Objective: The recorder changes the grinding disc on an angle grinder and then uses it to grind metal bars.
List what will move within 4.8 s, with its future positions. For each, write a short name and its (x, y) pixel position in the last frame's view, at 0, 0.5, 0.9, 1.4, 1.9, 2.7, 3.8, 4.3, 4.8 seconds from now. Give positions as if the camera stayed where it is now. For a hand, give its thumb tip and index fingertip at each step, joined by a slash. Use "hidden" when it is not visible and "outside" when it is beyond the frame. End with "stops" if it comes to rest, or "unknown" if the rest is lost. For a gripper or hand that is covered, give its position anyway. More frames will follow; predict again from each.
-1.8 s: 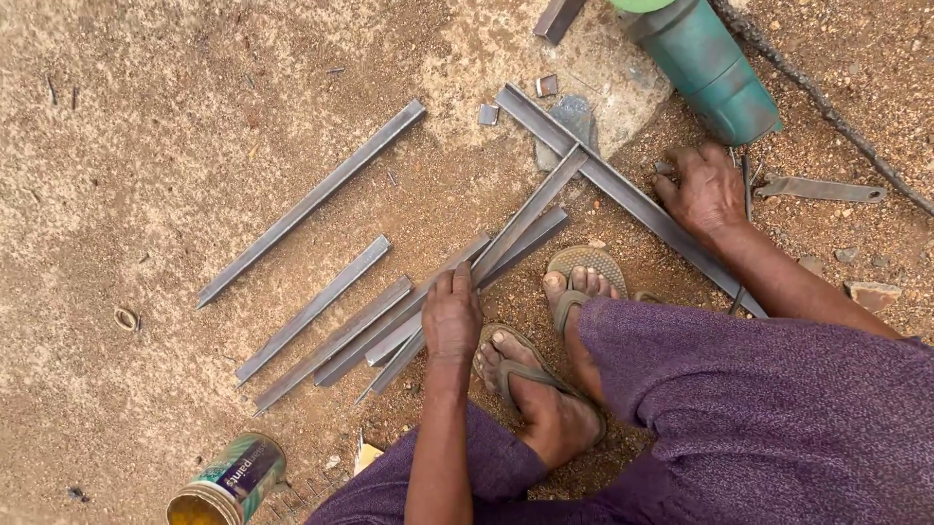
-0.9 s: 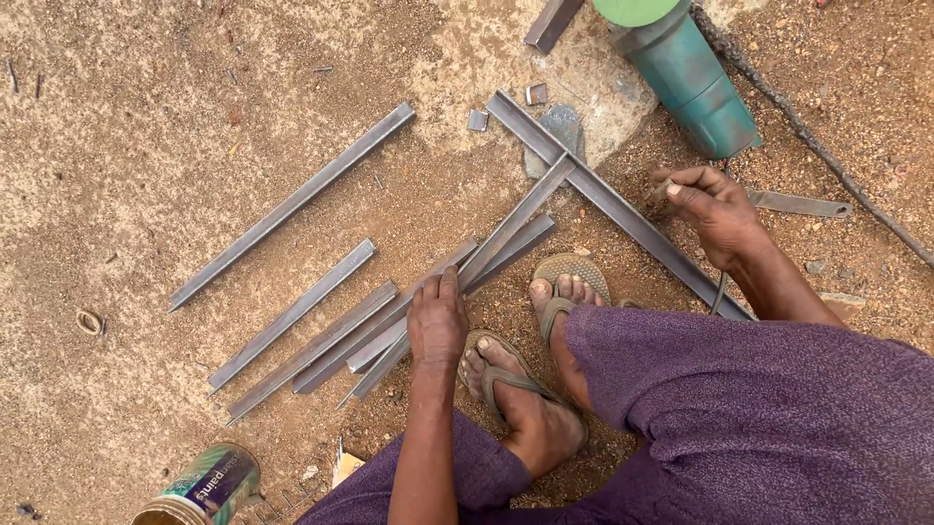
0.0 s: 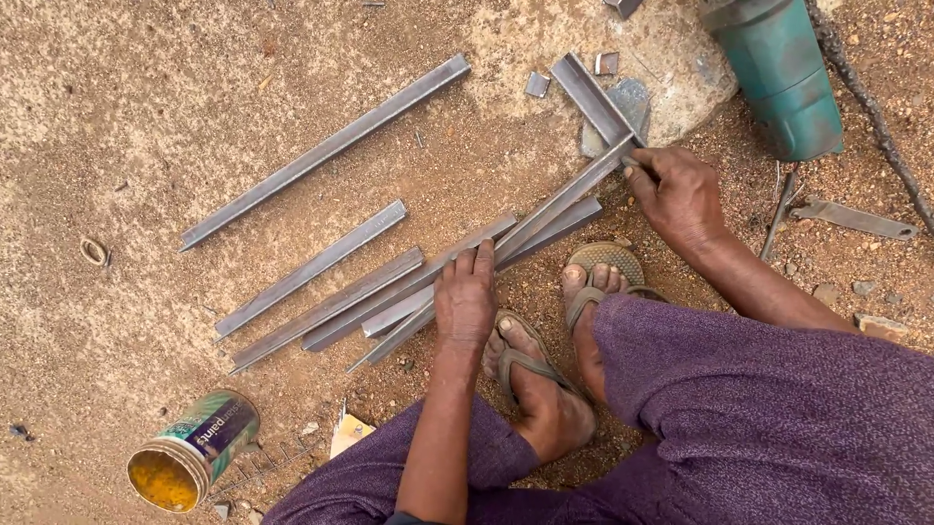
notched steel angle bar: (495, 251) (495, 251) (494, 249) (490, 241) (438, 207) (332, 152) (501, 242) (522, 239) (528, 248)
grey steel angle bar: (613, 124) (613, 124) (613, 124) (613, 124) (670, 180) (748, 98) (586, 228) (573, 239) (572, 243)
small grey marking stone: (629, 160) (627, 155) (649, 165) (677, 179) hidden hidden hidden hidden hidden
left hand: (481, 278)/(485, 241) (479, 282)/(485, 241) (481, 284)/(484, 238) (488, 284)/(484, 234) (444, 250)/(418, 210) (378, 246)/(340, 220) (511, 256)/(487, 238) (529, 252)/(508, 234) (537, 261)/(518, 246)
right hand: (630, 166)/(632, 159) (626, 162)/(632, 155) (631, 159)/(638, 162) (678, 193)/(686, 196) (670, 180)/(682, 171) (887, 28)/(840, 18) (576, 240)/(572, 248) (568, 250)/(580, 272) (566, 257)/(582, 282)

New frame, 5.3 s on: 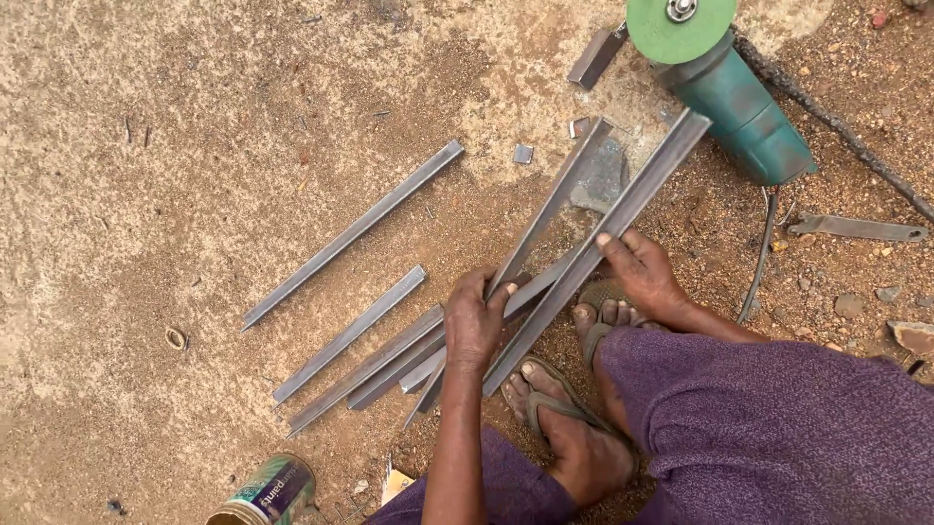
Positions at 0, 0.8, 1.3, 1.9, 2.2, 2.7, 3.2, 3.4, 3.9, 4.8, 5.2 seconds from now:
notched steel angle bar: (508, 271) (446, 295) (444, 288) (447, 287) (456, 271) (456, 277) (460, 270) (462, 267) (462, 274) (443, 267) (440, 263)
grey steel angle bar: (598, 248) (679, 80) (670, 179) (597, 230) (545, 192) (623, 240) (635, 242) (636, 243) (618, 233) (653, 201) (582, 237)
small grey marking stone: hidden hidden hidden (594, 208) (555, 170) (520, 193) (528, 169) (520, 178) hidden hidden hidden
left hand: (515, 290)/(502, 279) (450, 309)/(447, 299) (444, 297)/(443, 296) (446, 296)/(442, 291) (443, 306)/(432, 285) (453, 302)/(442, 284) (455, 307)/(439, 282) (457, 309)/(439, 281) (458, 305)/(442, 282) (440, 293)/(432, 282) (435, 286)/(424, 268)
right hand: (597, 244)/(595, 258) (704, 30)/(681, 62) (789, 174)/(758, 175) (599, 216)/(595, 196) (545, 182)/(549, 161) (520, 202)/(516, 184) (529, 182)/(538, 167) (527, 185)/(527, 172) (651, 177)/(648, 165) (758, 186)/(727, 185) (643, 258)/(626, 257)

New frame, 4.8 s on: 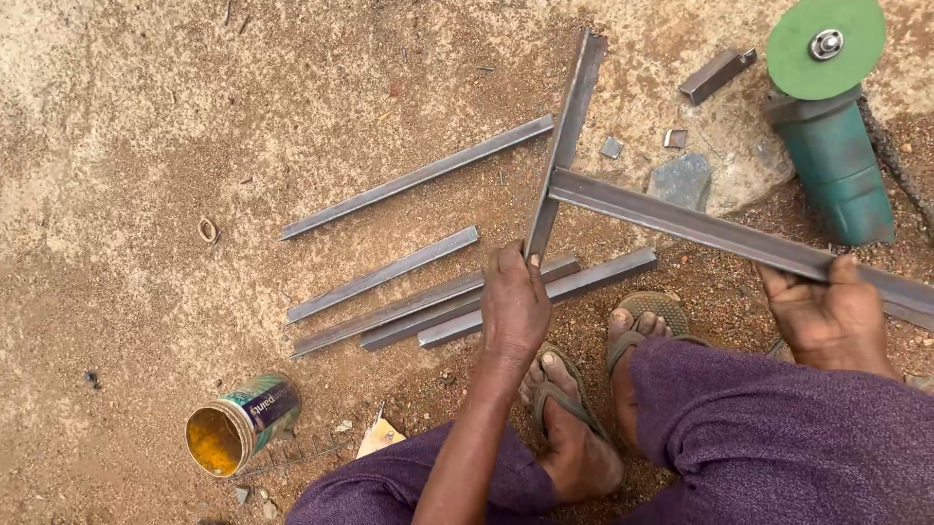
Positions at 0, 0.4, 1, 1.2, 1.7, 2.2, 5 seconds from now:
notched steel angle bar: (539, 238) (540, 232) (570, 210) (571, 210) (581, 214) (552, 228) (606, 252)
grey steel angle bar: (752, 245) (700, 246) (667, 211) (661, 208) (699, 220) (702, 251) (769, 364)
small grey marking stone: hidden hidden (639, 165) (634, 166) (702, 126) hidden hidden
left hand: (528, 260)/(521, 249) (529, 252)/(521, 232) (549, 252)/(539, 224) (550, 254)/(540, 229) (553, 252)/(543, 223) (540, 259)/(529, 230) (731, 329)/(718, 271)
right hand: (860, 262)/(827, 252) (732, 292)/(709, 288) (642, 181)/(644, 163) (635, 183)/(640, 168) (686, 140)/(703, 143) (701, 265)/(693, 237) unknown

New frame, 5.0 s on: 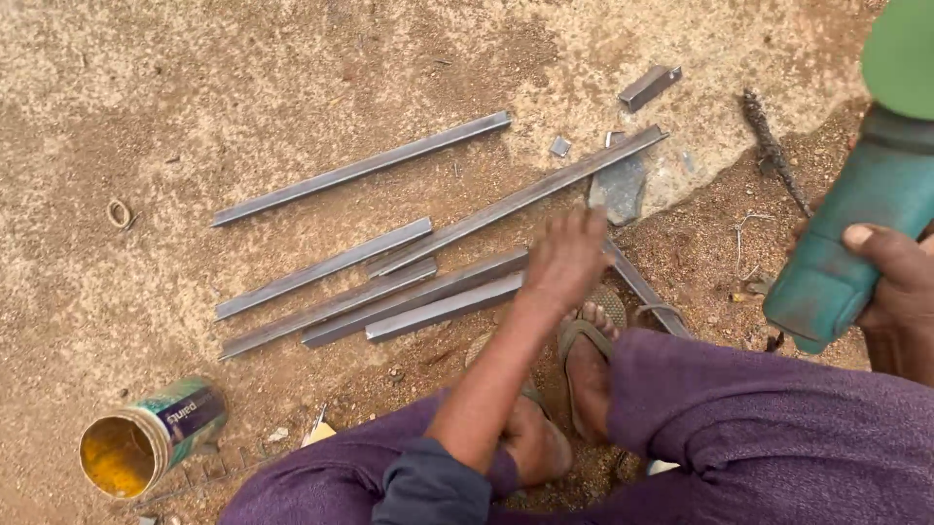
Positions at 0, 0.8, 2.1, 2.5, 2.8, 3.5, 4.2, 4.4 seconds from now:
notched steel angle bar: (518, 201) (538, 214) (532, 228) (533, 223) (533, 221) (533, 226) (539, 208) (540, 207)
teal angle grinder with green disc: hidden (779, 251) (776, 246) (779, 237) (777, 235) (780, 238) (801, 211) (797, 200)
left hand: (625, 267)/(614, 217) (503, 235)/(521, 203) (516, 250)/(523, 214) (535, 236)/(524, 223) (538, 234)/(522, 231) (537, 234)/(525, 234) (547, 221)/(523, 211) (544, 225)/(523, 214)

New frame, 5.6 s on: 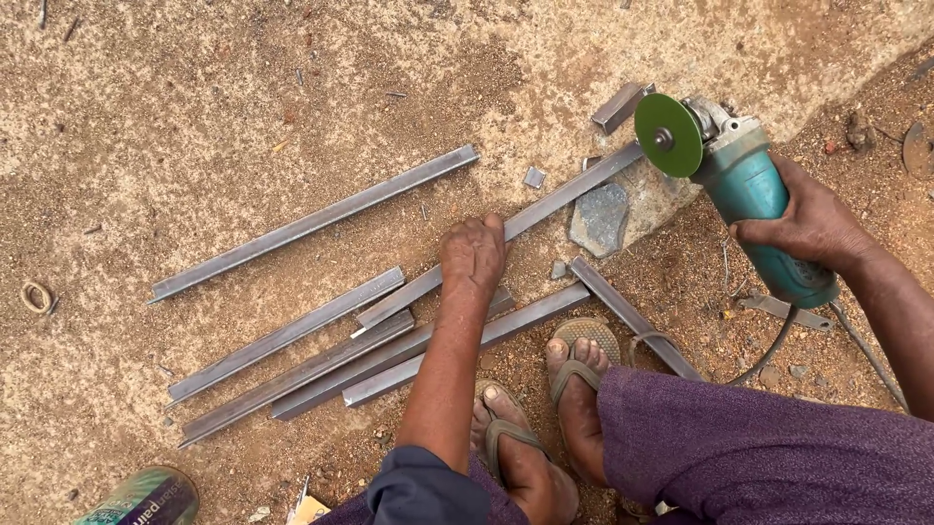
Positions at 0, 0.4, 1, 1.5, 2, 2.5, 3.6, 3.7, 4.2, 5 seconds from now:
teal angle grinder with green disc: (747, 193) (749, 193) (754, 187) (756, 185) (755, 194) (757, 192) (756, 181) (756, 180) stops
right hand: (738, 234)/(767, 161) (739, 236)/(767, 160) (742, 232)/(773, 156) (747, 231)/(780, 151) (743, 242)/(784, 157) (744, 242)/(788, 155) (744, 231)/(787, 148) (744, 231)/(787, 147) (745, 230)/(786, 143) (747, 227)/(783, 139)

